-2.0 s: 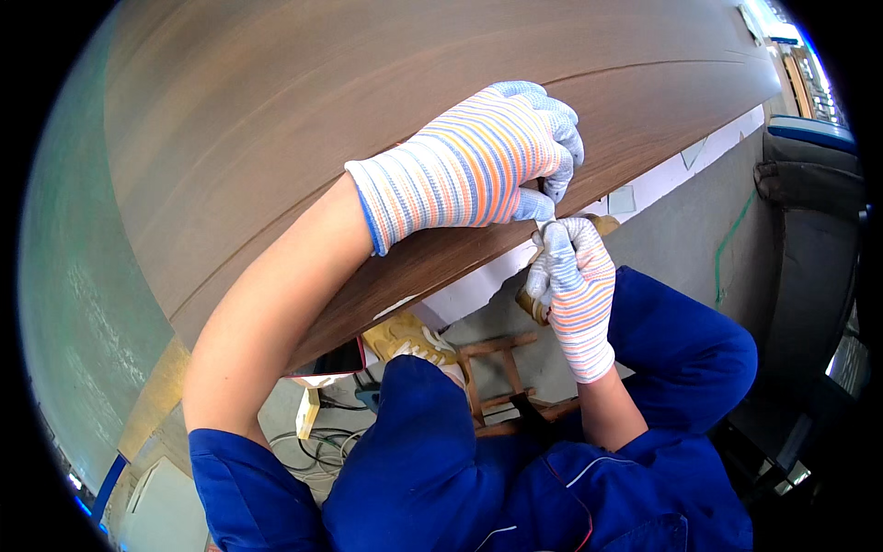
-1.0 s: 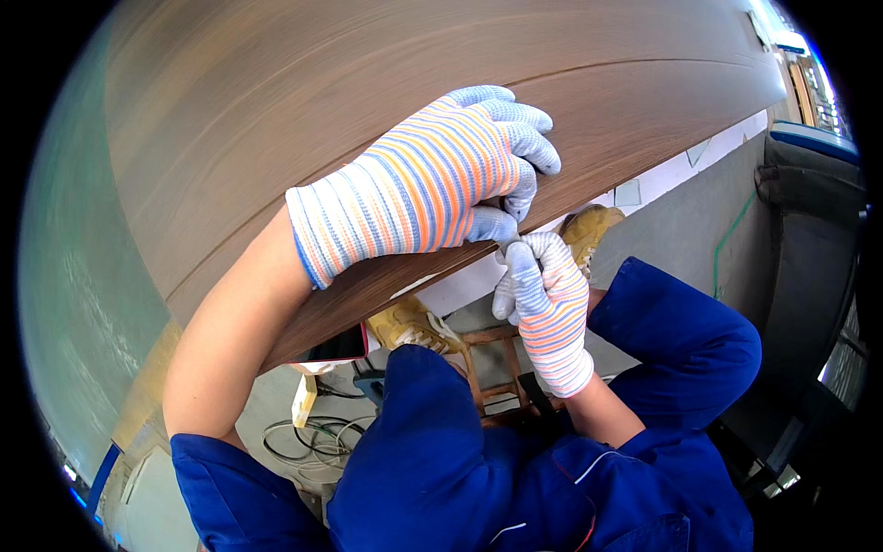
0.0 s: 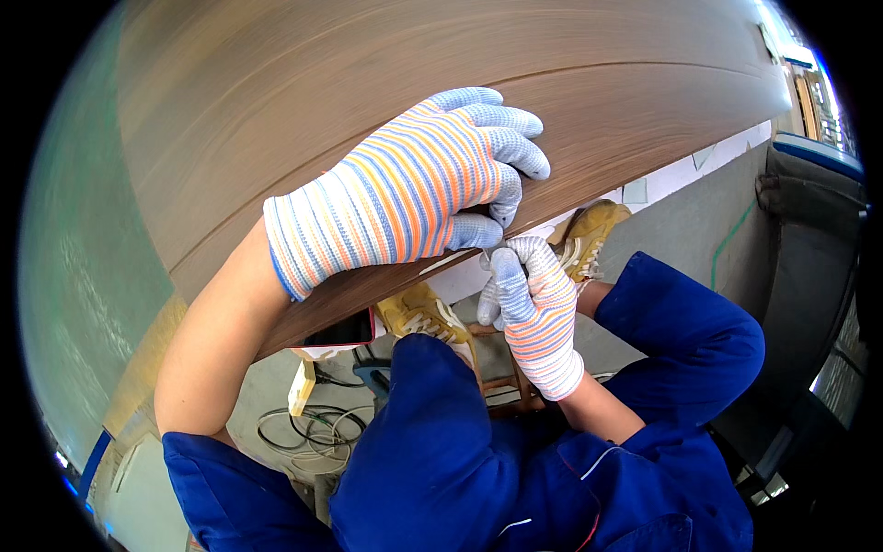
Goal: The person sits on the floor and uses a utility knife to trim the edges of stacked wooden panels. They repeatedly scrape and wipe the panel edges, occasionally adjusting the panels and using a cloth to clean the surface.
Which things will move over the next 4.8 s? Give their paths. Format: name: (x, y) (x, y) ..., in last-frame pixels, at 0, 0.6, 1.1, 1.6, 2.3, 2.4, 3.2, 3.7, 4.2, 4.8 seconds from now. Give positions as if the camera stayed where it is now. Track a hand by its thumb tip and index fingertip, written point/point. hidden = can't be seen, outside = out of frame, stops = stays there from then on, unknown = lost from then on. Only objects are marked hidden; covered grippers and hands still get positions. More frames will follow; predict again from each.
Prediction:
snap-off utility knife blade: (495, 247) (507, 238) (526, 232) (463, 264) (499, 242) (499, 242) (463, 253) (486, 298) hidden hidden
left hand: (495, 226)/(485, 213) (510, 213)/(507, 202) (535, 209)/(531, 193) (461, 247)/(464, 228) (498, 225)/(508, 210) (498, 226)/(508, 211) (470, 248)/(468, 227) (377, 252)/(366, 230) (412, 280)/(411, 224) (446, 254)/(478, 215)
right hand: (491, 259)/(488, 265) (511, 249)/(503, 259) (524, 244)/(512, 250) (461, 279)/(457, 286) (502, 255)/(491, 261) (502, 256)/(490, 262) (470, 271)/(462, 270) (498, 305)/(490, 294) (544, 238)/(546, 227) (688, 237)/(691, 227)

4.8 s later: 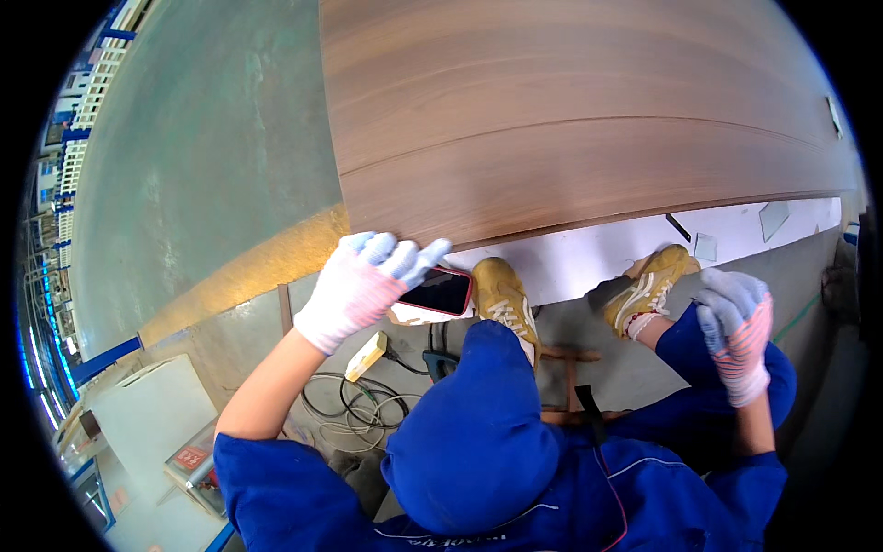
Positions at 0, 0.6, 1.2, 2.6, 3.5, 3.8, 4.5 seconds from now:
snap-off utility knife blade: hidden (785, 237) (795, 249) (801, 258) (786, 260) stops
left hand: (402, 278)/(434, 245) (488, 256)/(530, 225) (476, 256)/(524, 226) (542, 235)/(599, 215) (561, 237)/(613, 215) (540, 239)/(591, 220) (659, 204)/(698, 197)
right hand: (708, 309)/(715, 297) (791, 248)/(789, 234) (799, 255)/(796, 245) (799, 264)/(796, 262) (790, 266)/(783, 270) stops

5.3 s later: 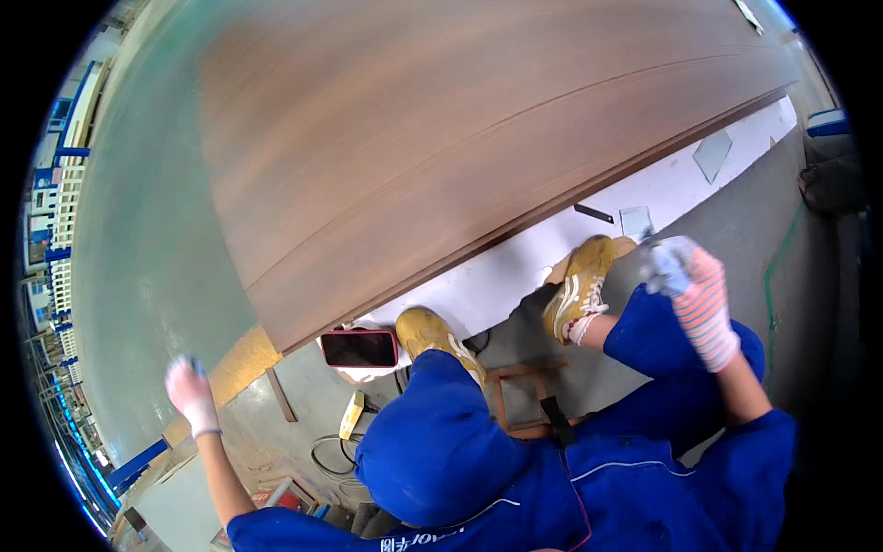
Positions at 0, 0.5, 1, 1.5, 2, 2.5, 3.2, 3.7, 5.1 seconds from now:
snap-off utility knife blade: (648, 248) (476, 253) (493, 235) (489, 239) (489, 240) (488, 240) (480, 249) (473, 256) (392, 303)
left hand: (197, 362)/(193, 366) (457, 231)/(462, 211) (474, 228)/(479, 213) (471, 229)/(471, 217) (470, 230)/(469, 219) (470, 231)/(468, 218) (460, 235)/(457, 220) (453, 245)/(450, 230) (373, 302)/(368, 287)
right hand: (657, 255)/(651, 258) (479, 262)/(476, 267) (491, 247)/(491, 261) (489, 247)/(485, 263) (488, 251)/(485, 264) (490, 249)/(484, 266) (478, 259)/(480, 274) (472, 267)/(473, 278) (392, 311)/(396, 318)

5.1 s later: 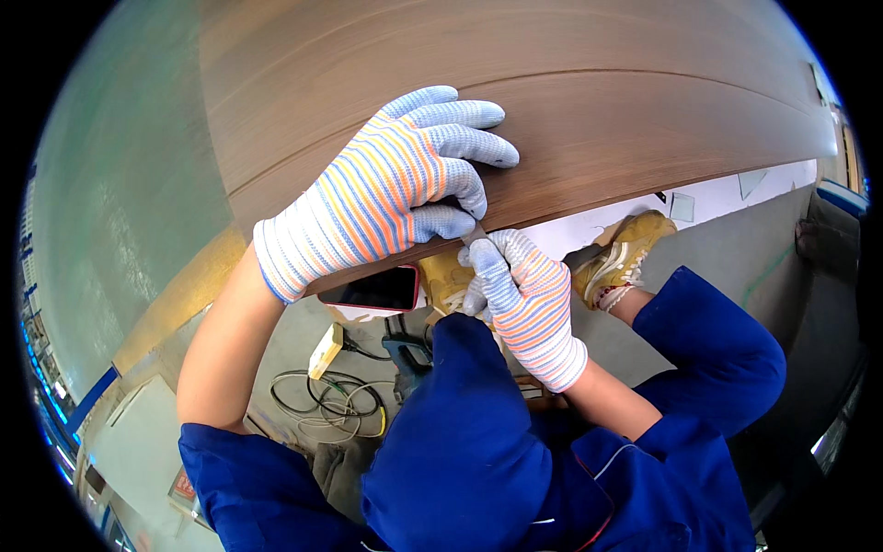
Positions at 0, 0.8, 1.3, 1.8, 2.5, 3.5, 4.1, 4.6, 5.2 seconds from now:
snap-off utility knife blade: (473, 236) (347, 263) (292, 296) (443, 333) outside (391, 349) (304, 280) (298, 277) (290, 285)
left hand: (467, 233)/(463, 209) (327, 263)/(323, 245) (271, 290)/(266, 280) (260, 344)/(253, 314) outside (185, 259)/(189, 230) (167, 288)/(175, 253) (160, 297)/(168, 263) (157, 299)/(166, 268)
right hand: (476, 248)/(470, 258) (343, 281)/(354, 288) (300, 319)/(311, 312) (453, 353)/(442, 351) outside (406, 376)/(387, 319) (310, 303)/(301, 259) (301, 299)/(302, 262) (288, 305)/(292, 266)

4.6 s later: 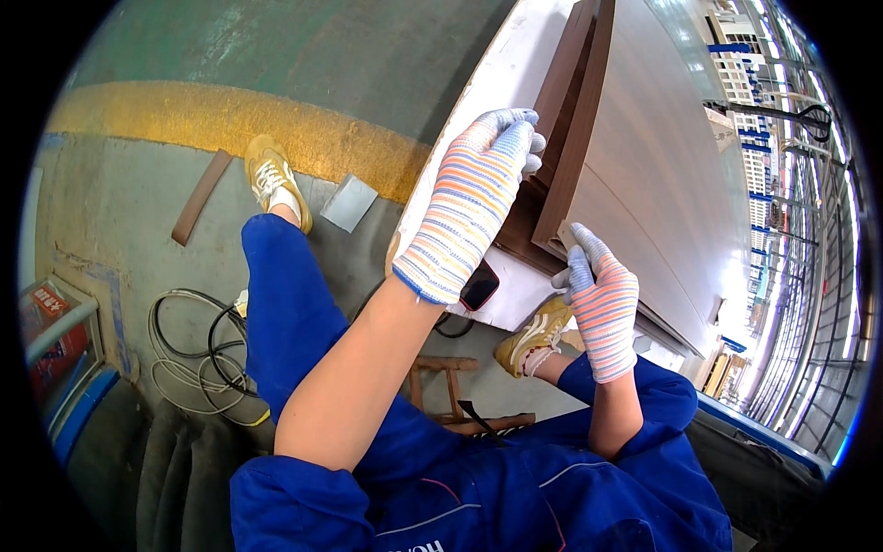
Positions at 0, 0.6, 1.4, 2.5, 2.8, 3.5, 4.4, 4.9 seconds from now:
right hand: (572, 253)/(573, 233) (571, 250)/(572, 231) (565, 254)/(567, 227) (591, 245)/(585, 224) (578, 249)/(573, 227) (571, 248)/(570, 223) (568, 245)/(560, 225) (569, 231)/(558, 222)

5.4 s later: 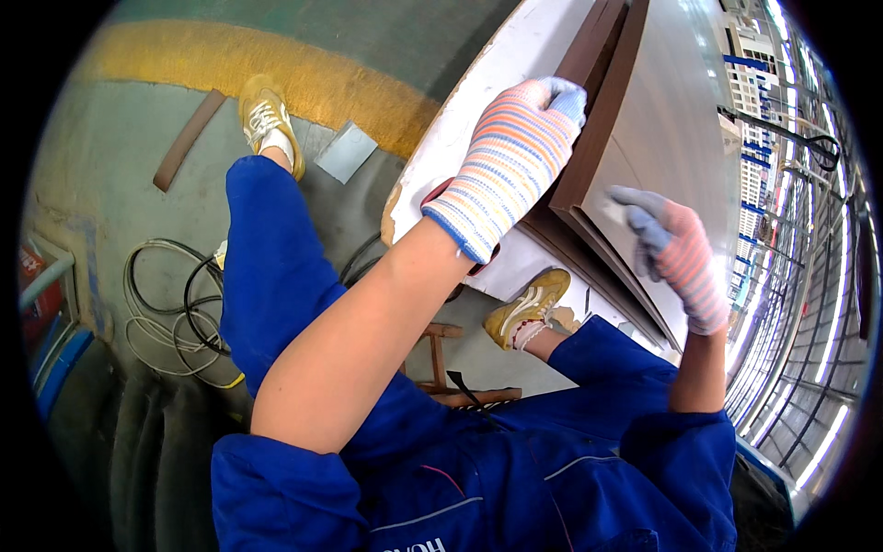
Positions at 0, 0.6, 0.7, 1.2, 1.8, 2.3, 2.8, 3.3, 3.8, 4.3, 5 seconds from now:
snap-off utility knife blade: (617, 213) (672, 276) (660, 281) (655, 296) (650, 311) (653, 314) (693, 302) (693, 294) (691, 295) (687, 293) (687, 286)
left hand: (575, 98)/(576, 107) (547, 263)/(575, 235) (549, 297)/(573, 278) (610, 313)/(611, 284) (587, 312)/(609, 274) (598, 320)/(618, 290) (564, 291)/(586, 262) (616, 314)/(634, 302) (591, 295)/(612, 283) (549, 278)/(575, 255) (615, 200)/(631, 163)
right hand: (635, 212)/(616, 203) (677, 288)/(665, 268) (665, 294)/(650, 277) (660, 320)/(641, 322) (647, 319)/(637, 316) (650, 321)/(641, 316) (687, 306)/(684, 296) (687, 302)/(685, 292) (685, 302)/(684, 291) (679, 298)/(677, 288) (686, 293)/(680, 284)

